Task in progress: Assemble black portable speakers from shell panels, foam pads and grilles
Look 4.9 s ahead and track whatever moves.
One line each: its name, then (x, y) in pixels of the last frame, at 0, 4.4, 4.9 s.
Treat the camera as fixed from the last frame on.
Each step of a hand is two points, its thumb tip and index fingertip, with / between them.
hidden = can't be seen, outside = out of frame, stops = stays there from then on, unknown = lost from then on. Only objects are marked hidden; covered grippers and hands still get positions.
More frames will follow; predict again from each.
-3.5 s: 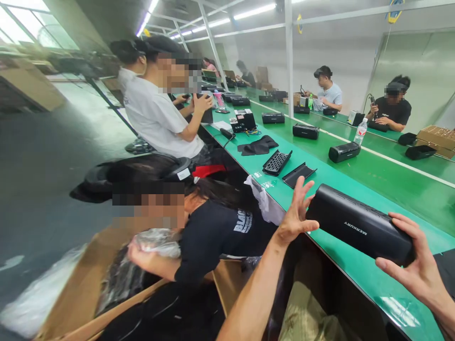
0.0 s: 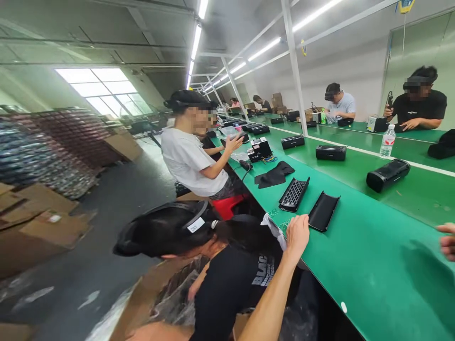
black perforated grille panel: (323, 210) outside outside
left hand: (305, 218)/(310, 220) outside outside

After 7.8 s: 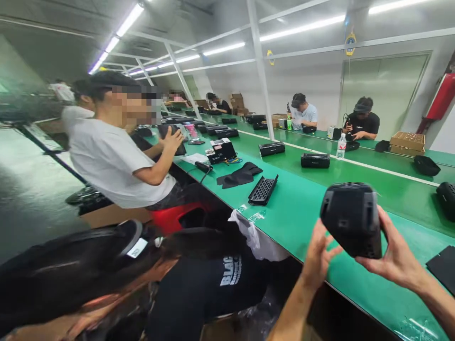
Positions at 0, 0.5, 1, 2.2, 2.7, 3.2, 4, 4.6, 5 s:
black portable speaker: (352, 220) (354, 248) (358, 250) (386, 191) (418, 188) stops
black perforated grille panel: (263, 189) (263, 189) (263, 189) (263, 189) hidden hidden (390, 290) stops
thin black foam sheet: hidden hidden hidden outside outside outside (447, 252) outside (412, 290)
left hand: (318, 238)/(331, 216) (331, 270)/(317, 226) (326, 242)/(324, 224) (265, 188)/(257, 192) unknown
right hand: (357, 253)/(365, 208) (383, 269)/(381, 218) (382, 242)/(376, 233) (398, 193)/(394, 199) unknown

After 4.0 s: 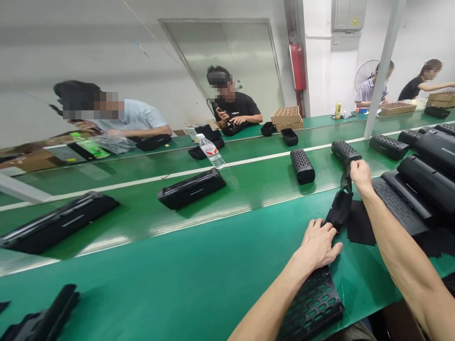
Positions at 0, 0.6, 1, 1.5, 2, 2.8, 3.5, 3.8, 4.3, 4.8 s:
black perforated grille panel: (313, 303) (313, 303) (313, 303) (315, 302) (311, 309) (311, 328) (313, 334) (315, 336) stops
thin black foam sheet: (341, 204) (360, 214) (329, 274) (317, 295) (315, 307) (319, 329) (322, 334) (324, 336) stops
left hand: (341, 243)/(334, 240) (345, 225)/(342, 228) (313, 286)/(308, 281) (287, 309)/(289, 308) (279, 302)/(277, 310) (278, 340)/(276, 319) outside/(280, 320) outside/(281, 319) outside/(281, 318) outside/(279, 318)
right hand: (347, 163)/(351, 163) (370, 191)/(375, 202) (338, 255)/(335, 265) (331, 285)/(347, 290) (327, 269)/(331, 271) (323, 287)/(331, 290) (326, 289)/(334, 296) (327, 291)/(334, 297) (333, 289)/(333, 288) (336, 291)/(332, 283)

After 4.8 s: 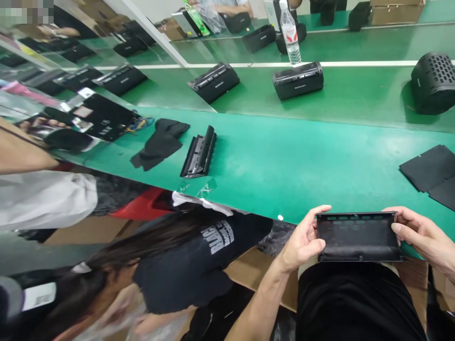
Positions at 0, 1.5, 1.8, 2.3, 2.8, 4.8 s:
black portable speaker: (298, 81) (298, 81) (298, 81) (298, 81) (298, 81) (314, 84)
black perforated grille panel: (358, 237) (349, 227) (348, 228) (347, 227) (339, 227) hidden
thin black foam sheet: (358, 239) (348, 229) (347, 230) (345, 230) (338, 227) hidden
left hand: (327, 248)/(330, 209) (305, 246)/(325, 203) (303, 240)/(324, 205) (299, 243)/(322, 204) (314, 247)/(323, 225) unknown
right hand: (392, 223)/(382, 215) (380, 216)/(379, 221) (379, 215)/(376, 219) (377, 216)/(375, 221) (373, 219)/(369, 221) (315, 87)/(317, 72)

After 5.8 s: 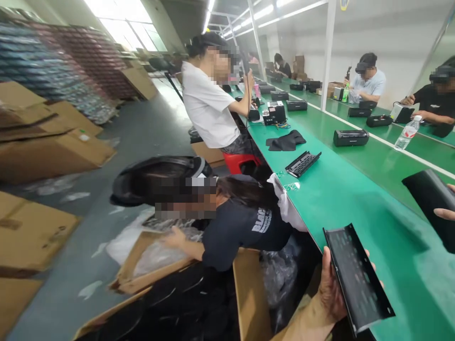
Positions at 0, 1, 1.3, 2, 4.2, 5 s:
black portable speaker: (434, 204) (375, 333) (383, 321) (409, 313) hidden hidden
left hand: (325, 248)/(367, 257) (361, 267)/(399, 245) (364, 260)/(416, 258) (360, 235)/(395, 229) unknown
right hand: (435, 202)/(446, 187) (394, 279)/(405, 223) (392, 274)/(396, 221) (407, 302)/outside (452, 298)/outside outside

